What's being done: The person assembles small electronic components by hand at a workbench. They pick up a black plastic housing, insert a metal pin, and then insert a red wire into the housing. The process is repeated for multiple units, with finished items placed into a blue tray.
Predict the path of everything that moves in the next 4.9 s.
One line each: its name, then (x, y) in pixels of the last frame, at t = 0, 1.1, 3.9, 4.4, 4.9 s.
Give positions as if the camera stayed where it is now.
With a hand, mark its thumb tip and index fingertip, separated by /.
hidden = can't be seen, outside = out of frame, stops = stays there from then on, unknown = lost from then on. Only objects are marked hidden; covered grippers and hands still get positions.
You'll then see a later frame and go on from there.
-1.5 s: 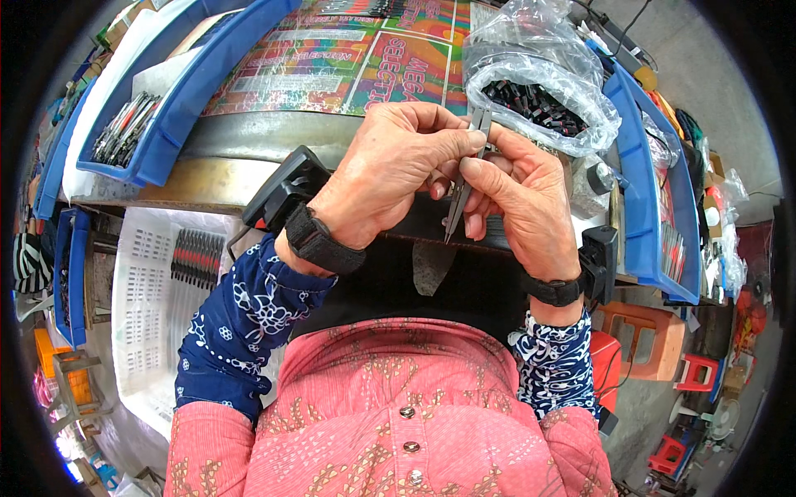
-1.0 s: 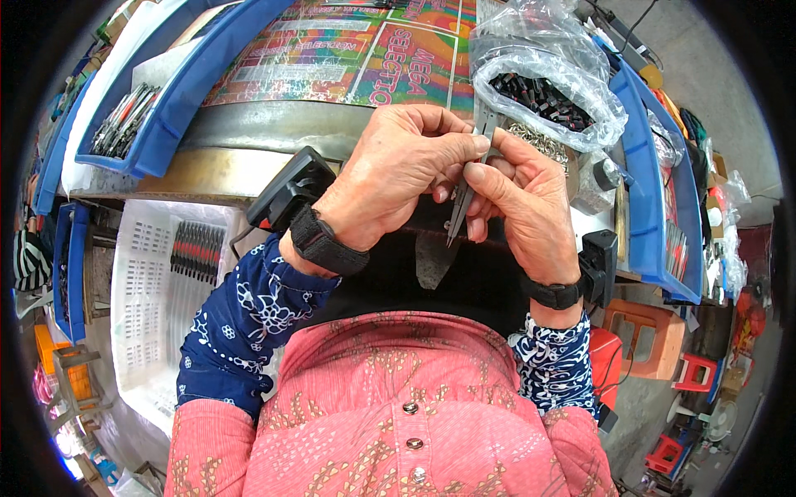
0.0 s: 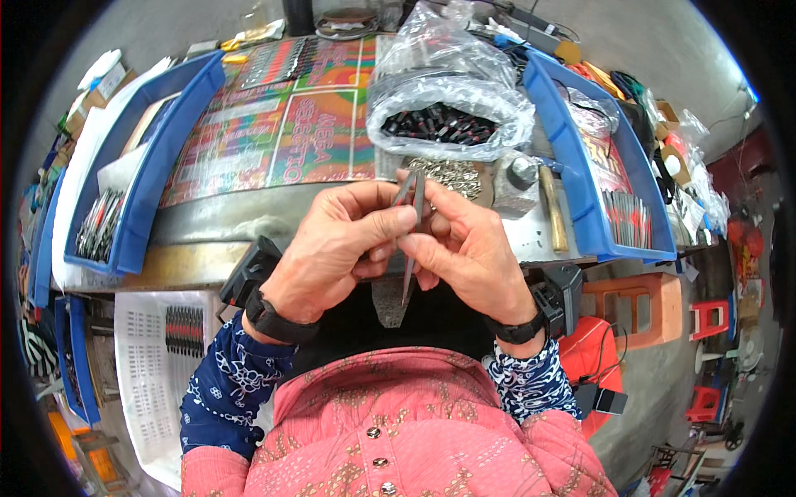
metal drawing compass with red trim: (413, 234) (525, 115) (521, 139) stops
hammer with wooden handle: (551, 203) (552, 189) (562, 187) (649, 140) (663, 124)
left hand: (413, 211)/(418, 209) (542, 121)/(538, 113) (529, 147)/(526, 144) (528, 151)/(520, 151) (526, 152)/(518, 151)
right hand: (404, 241)/(398, 178) (533, 230)/(553, 204) (558, 225)/(572, 198) (644, 192)/(653, 167) (670, 174)/(678, 146)

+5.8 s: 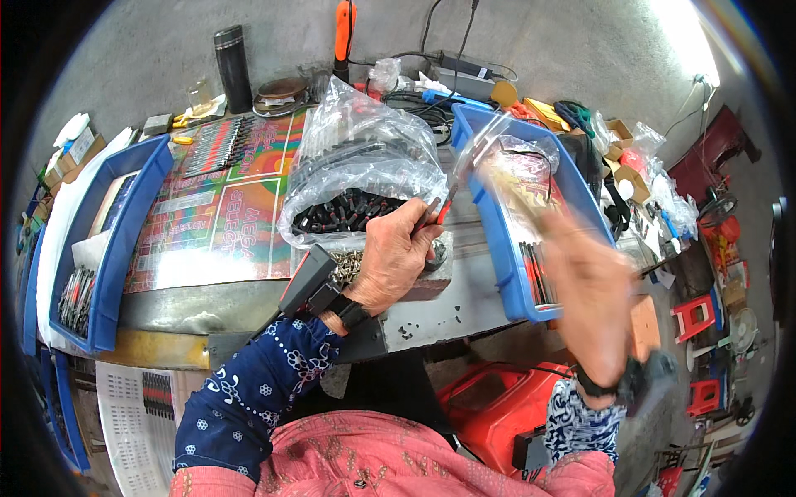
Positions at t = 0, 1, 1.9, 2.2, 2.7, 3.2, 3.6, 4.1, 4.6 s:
metal drawing compass with red trim: (434, 216) (397, 234) (359, 334) (338, 345) (314, 372) (310, 374) (311, 377) (311, 376) (288, 330)
hammer with wooden handle: (522, 205) (473, 255) (469, 276) stops
left hand: (439, 227)/(430, 226) (405, 248)/(405, 236) (337, 342)/(341, 336) (308, 345)/(314, 337) (302, 362)/(311, 354) (301, 366)/(308, 359) (301, 362)/(309, 366) (301, 355)/(309, 360) (278, 303)/(285, 302)
right hand: (561, 232)/(563, 195) (477, 283)/(487, 262) (363, 331)/(364, 328) (337, 359)/(334, 337) (313, 374)/(307, 330) (310, 380)/(305, 333) (311, 382)/(302, 337) (310, 377)/(301, 334) (280, 324)/(276, 293)

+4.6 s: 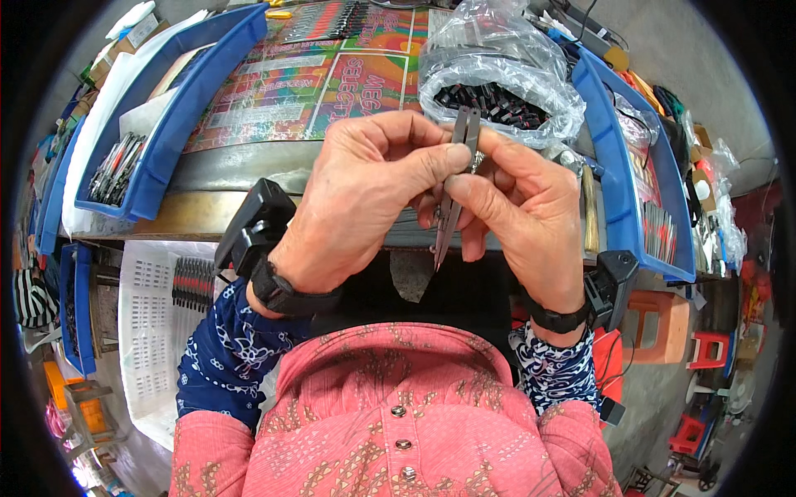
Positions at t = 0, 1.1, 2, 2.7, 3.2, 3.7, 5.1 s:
metal drawing compass with red trim: (455, 186) (413, 240) (407, 199) (371, 192) (378, 204) (404, 232) (411, 271)
black plastic housing with stem: hidden hidden hidden hidden (501, 105) (484, 201) (445, 264)
left hand: (460, 149)/(459, 154) (431, 219)/(431, 217) (427, 209)/(420, 190) (397, 196)/(388, 178) (402, 211)/(393, 192) (421, 241)/(418, 217) (417, 279)/(426, 259)
right hand: (455, 174)/(444, 143) (444, 203)/(441, 187) (459, 175)/(454, 168) (489, 99)/(495, 93) (505, 109)/(501, 95) (477, 212)/(479, 180) (452, 255)/(445, 250)

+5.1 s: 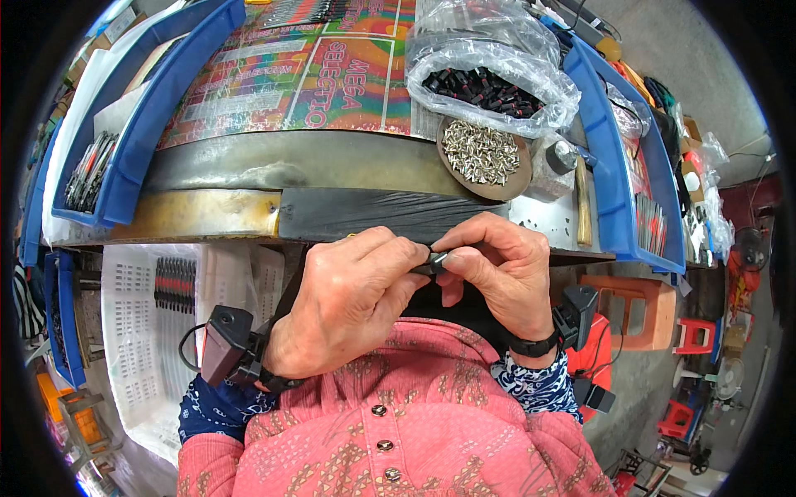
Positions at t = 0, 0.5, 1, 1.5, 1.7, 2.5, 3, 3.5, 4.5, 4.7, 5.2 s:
metal drawing compass with red trim: (400, 270) (393, 284) (387, 292) (387, 306) (387, 309) (390, 274) (378, 251) (382, 253) (394, 271) (396, 275) hidden
black plastic housing with stem: (437, 262) (434, 274) (426, 280) (418, 301) (417, 303) (435, 263) (420, 240) (421, 242) (428, 260) (427, 263) (424, 267)
left hand: (406, 277)/(416, 257) (407, 294)/(411, 273) (403, 298)/(403, 278) (399, 314)/(401, 293) (399, 316)/(401, 295) (410, 280)/(411, 255) (398, 259)/(399, 231) (399, 259)/(402, 234) (410, 278)/(407, 255) (410, 283)/(408, 260) (402, 284)/(410, 260)
right hand: (444, 253)/(436, 247) (439, 279)/(432, 262) (429, 288)/(424, 266) (425, 302)/(418, 286) (423, 304)/(417, 289) (487, 230)/(493, 209) (494, 211)/(512, 180) (496, 208)/(505, 187) (447, 252)/(452, 242) (443, 256)/(448, 246) (440, 261)/(443, 247)

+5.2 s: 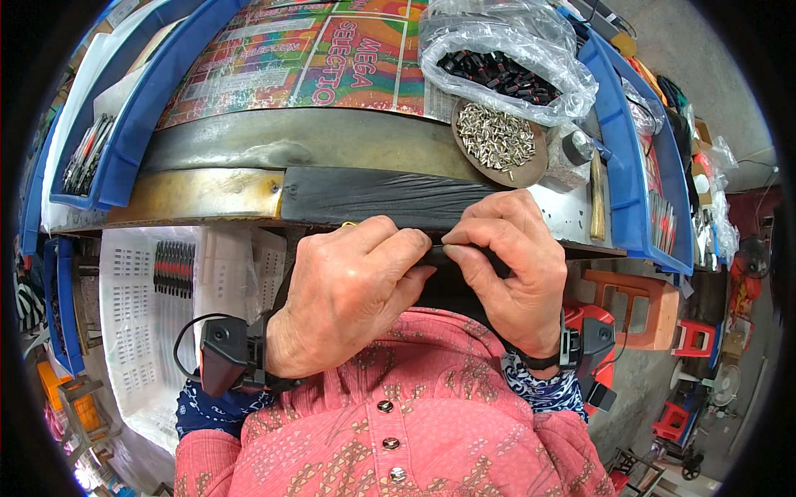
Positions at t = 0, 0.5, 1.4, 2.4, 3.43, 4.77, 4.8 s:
metal drawing compass with red trim: hidden hidden hidden (420, 223) (404, 235) hidden hidden
black plastic housing with stem: (435, 253) (430, 248) (442, 238) (445, 220) (437, 227) (436, 242) (435, 240)
small metal pin: hidden hidden hidden hidden (509, 189) (446, 234) (445, 232)
left hand: (411, 271)/(421, 246) (409, 263)/(420, 239) (410, 253)/(419, 230) (420, 239)/(423, 216) (416, 246)/(411, 226) (407, 255)/(416, 235) (406, 255)/(415, 234)
right hand: (453, 248)/(457, 233) (448, 264)/(445, 234) (457, 233)/(448, 214) (514, 193)/(523, 175) (518, 190)/(521, 181) (453, 258)/(457, 239) (452, 260)/(455, 241)

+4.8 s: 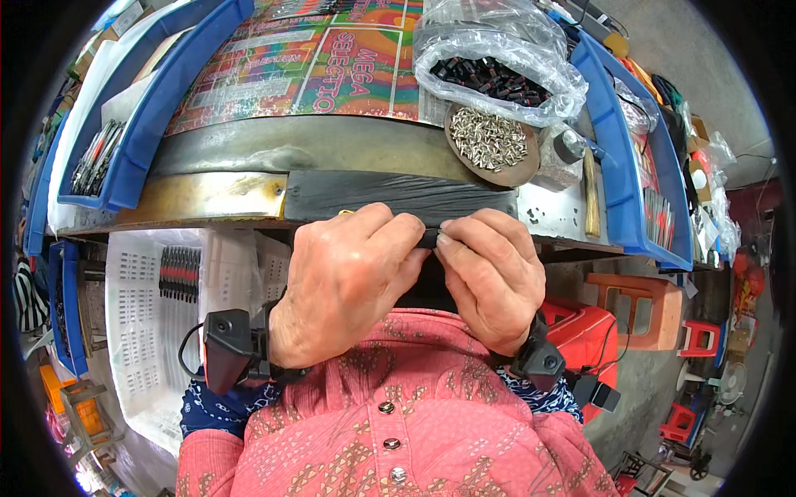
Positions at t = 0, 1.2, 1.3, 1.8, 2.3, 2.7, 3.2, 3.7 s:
metal drawing compass with red trim: hidden hidden (368, 178) (190, 62) (103, 74) (222, 5) (291, 23) (295, 23)
black plastic housing with stem: (429, 237) (432, 215) (396, 174) (219, 55) (122, 69) (249, 3) (312, 22) (314, 24)
left hand: (402, 253)/(410, 232) (403, 228)/(405, 207) (376, 192)/(373, 171) (212, 64)/(204, 51) (108, 80)/(103, 70) (231, 10)/outside (294, 26)/(301, 18) (298, 28)/(303, 19)
right hand: (447, 257)/(448, 237) (447, 217)/(447, 191) (464, 208)/(467, 181) (514, 209)/(516, 199) (540, 217)/(542, 210) (525, 203)/(525, 197) (516, 206)/(521, 198) (515, 204)/(520, 199)

